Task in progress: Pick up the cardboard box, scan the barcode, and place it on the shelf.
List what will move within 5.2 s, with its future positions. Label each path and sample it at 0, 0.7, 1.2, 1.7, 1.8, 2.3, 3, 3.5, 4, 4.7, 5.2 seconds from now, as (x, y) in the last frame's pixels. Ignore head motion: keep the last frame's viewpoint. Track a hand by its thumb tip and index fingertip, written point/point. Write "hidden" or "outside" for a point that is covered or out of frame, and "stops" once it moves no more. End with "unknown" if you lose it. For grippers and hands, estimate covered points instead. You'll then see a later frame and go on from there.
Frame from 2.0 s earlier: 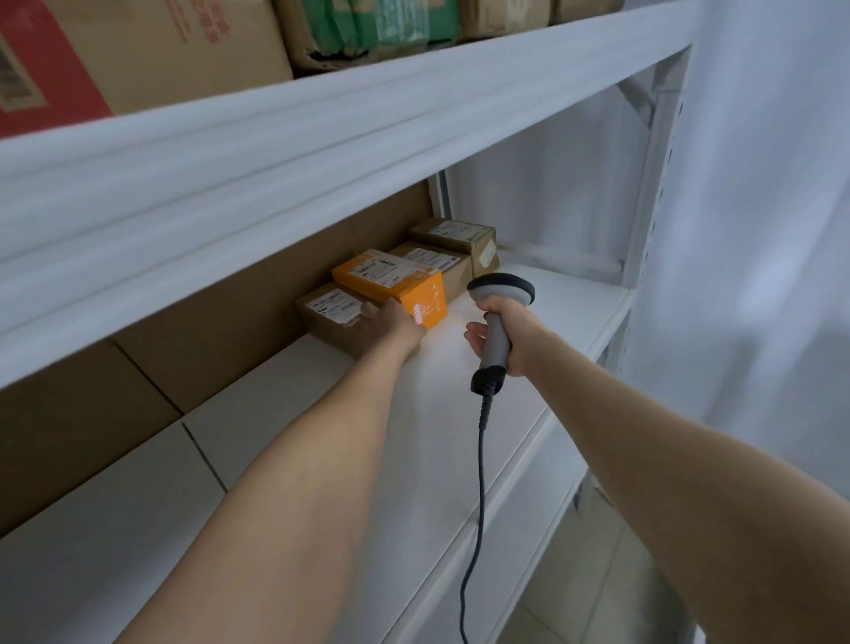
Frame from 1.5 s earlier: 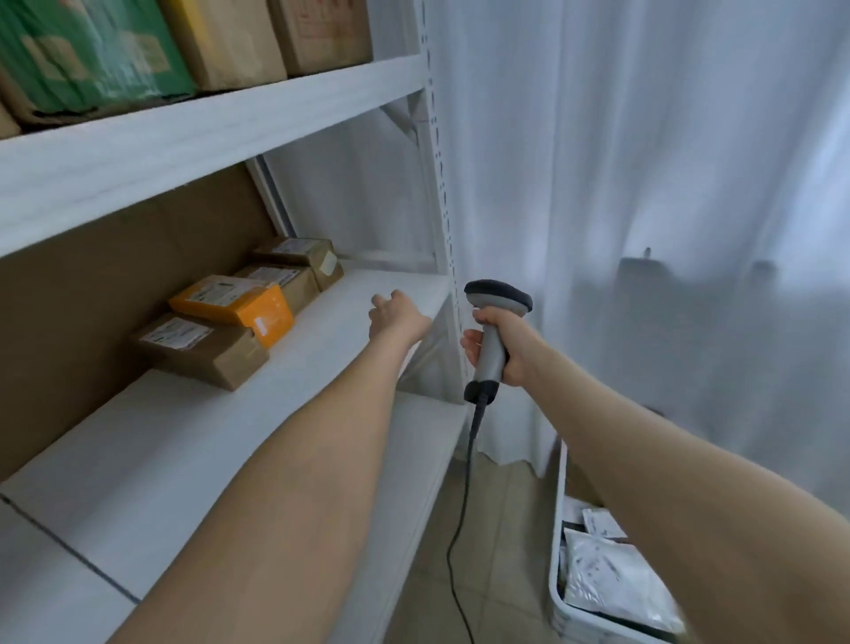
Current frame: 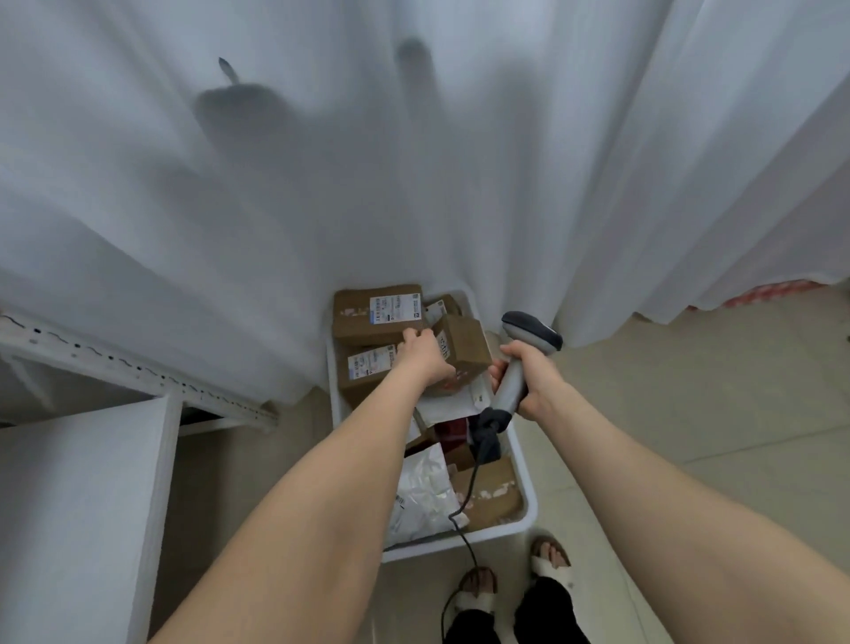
corded barcode scanner: (521, 359) (495, 359) (498, 381) (508, 361) (504, 353) (586, 452) hidden hidden hidden hidden hidden
large cardboard box marked 4432: (460, 351) (461, 357) (461, 373) (445, 348) (435, 343) (406, 442) hidden hidden hidden hidden hidden
left hand: (452, 372)/(426, 337) (467, 326)/(445, 304) (453, 354)/(433, 345) (399, 296)/(414, 309) (374, 288)/(396, 294) (333, 399)/(344, 415) unknown
right hand: (495, 353)/(496, 360) (480, 353)/(477, 356) (479, 376)/(488, 383) (477, 349)/(486, 353) (472, 336)/(480, 345) (508, 425)/(492, 410) unknown

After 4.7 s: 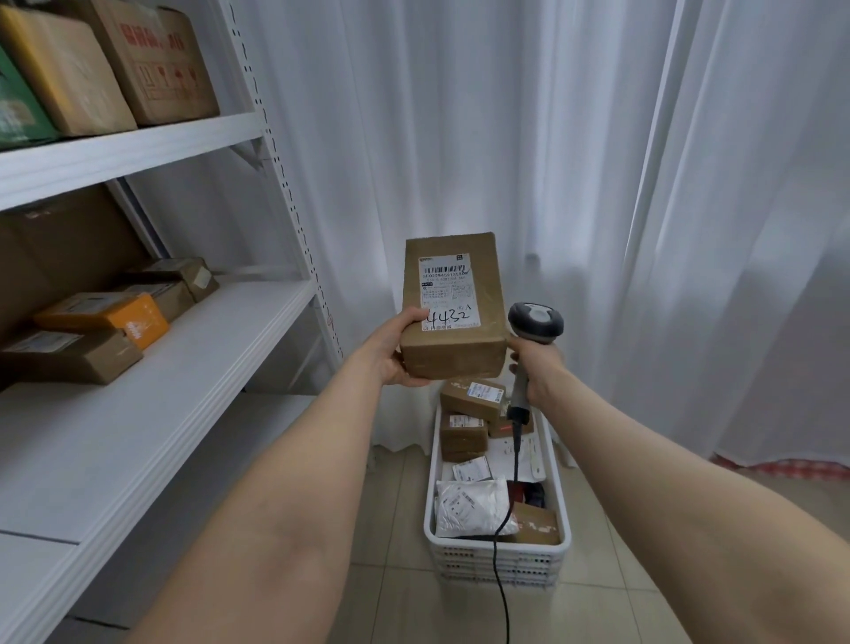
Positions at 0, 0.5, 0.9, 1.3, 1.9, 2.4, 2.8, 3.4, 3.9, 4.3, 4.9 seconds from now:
corded barcode scanner: (529, 348) (509, 321) (503, 317) (494, 310) (399, 289) (314, 258) outside hidden outside outside outside
large cardboard box marked 4432: (453, 305) (442, 323) (433, 321) (428, 319) (339, 255) (226, 195) outside outside outside outside outside
left hand: (435, 317)/(431, 330) (438, 340)/(410, 331) (426, 340)/(404, 331) (418, 336)/(396, 332) (286, 262)/(289, 272) (125, 232)/(76, 219) unknown
right hand: (498, 338)/(506, 339) (481, 321)/(483, 326) (476, 318)/(477, 322) (464, 311)/(467, 317) (366, 279)/(372, 282) (270, 260)/(286, 251) outside unknown

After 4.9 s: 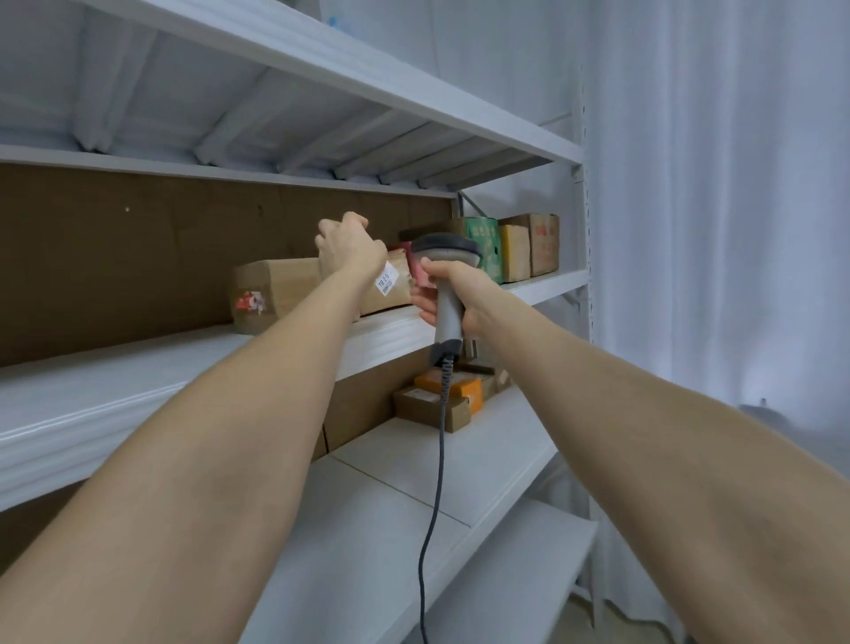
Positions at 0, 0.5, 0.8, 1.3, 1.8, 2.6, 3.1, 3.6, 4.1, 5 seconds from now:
corded barcode scanner: (448, 284) (731, 370) outside outside outside outside (825, 613) (846, 620) outside outside
long cardboard box with blue-edged label: (756, 587) (756, 587) (756, 587) (756, 587) (756, 587) (756, 587) (764, 592) (773, 590) (769, 512) (787, 460)
left hand: (369, 243)/(358, 220) (633, 342)/(611, 334) (747, 413)/(725, 402) (797, 468)/(783, 460) (825, 534)/(808, 525) (785, 614)/(773, 604) (746, 572)/(710, 555) (741, 553)/(721, 549) (761, 476)/(731, 479) (809, 473)/(767, 454)
right hand: (415, 267)/(416, 282) (699, 362)/(699, 364) (843, 437)/(842, 435) outside outside (849, 626)/(848, 632) (803, 597)/(811, 610) (822, 603)/(834, 616) (826, 537)/(836, 547) outside

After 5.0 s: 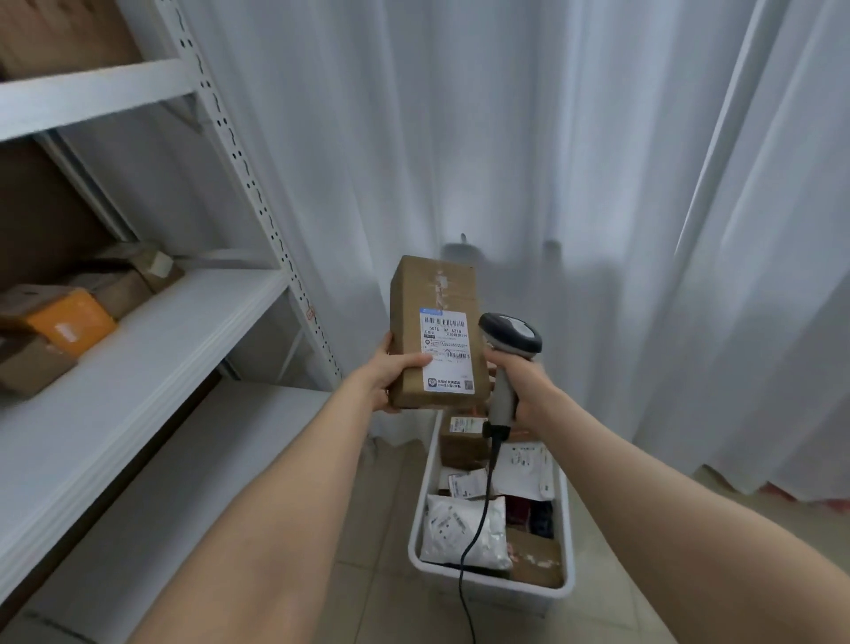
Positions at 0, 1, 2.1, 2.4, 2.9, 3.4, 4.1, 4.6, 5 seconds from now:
corded barcode scanner: (507, 361) (321, 442) (174, 511) (142, 549) outside outside (14, 379) (31, 356) (33, 355)
long cardboard box with blue-edged label: (437, 332) (288, 386) (199, 423) (181, 443) (128, 516) outside outside outside outside
left hand: (432, 362)/(408, 337) (265, 439)/(247, 404) (150, 496)/(137, 458) (122, 530)/(103, 492) outside/(10, 609) outside outside outside outside
right hand: (479, 355)/(482, 355) (292, 445)/(286, 448) (136, 508)/(133, 518) (98, 548)/(94, 560) outside outside outside outside/(13, 362) outside/(13, 360)

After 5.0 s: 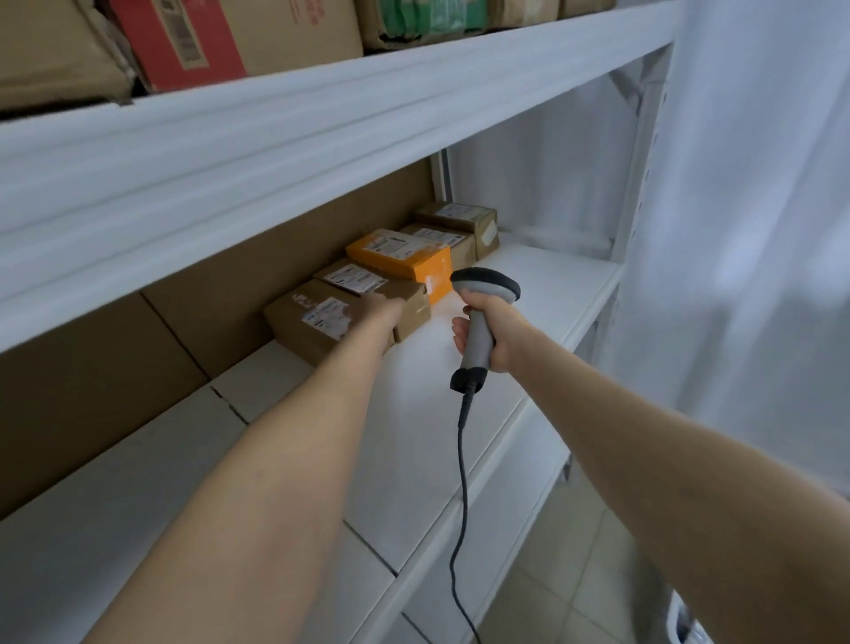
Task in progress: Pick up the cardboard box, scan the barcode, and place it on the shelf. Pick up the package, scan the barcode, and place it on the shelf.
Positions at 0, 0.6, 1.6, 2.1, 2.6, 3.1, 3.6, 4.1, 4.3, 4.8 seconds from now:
corded barcode scanner: (482, 316) (775, 435) outside outside outside outside outside outside outside outside
left hand: (399, 305)/(382, 305) (662, 367)/(644, 359) outside outside (809, 643)/(810, 641) outside/(793, 639) outside/(843, 494) outside outside outside
right hand: (457, 299)/(459, 315) (742, 399)/(739, 415) outside outside outside outside outside outside outside outside

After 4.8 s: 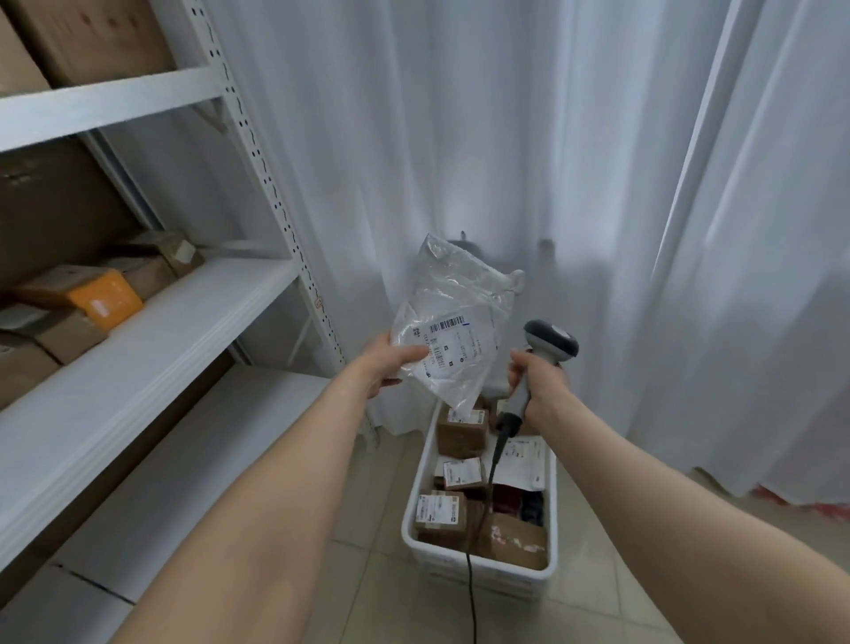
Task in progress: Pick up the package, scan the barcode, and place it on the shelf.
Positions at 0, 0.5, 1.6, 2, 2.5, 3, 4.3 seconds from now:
corded barcode scanner: (537, 365) (454, 377) (361, 373) (338, 380) (327, 380) (343, 387) (276, 448)
white plastic mailer package: (454, 323) (397, 364) (306, 407) (291, 439) (265, 418) (258, 428) (213, 462)
left hand: (430, 355)/(419, 342) (379, 370)/(351, 366) (297, 398)/(293, 369) (300, 386)/(294, 368) (235, 392)/(231, 390) (239, 400)/(237, 397) (176, 462)/(163, 463)
right hand: (504, 354)/(508, 356) (428, 383)/(430, 381) (331, 379)/(336, 372) (312, 396)/(319, 388) (307, 389)/(312, 383) (314, 388)/(328, 382) (238, 457)/(243, 454)

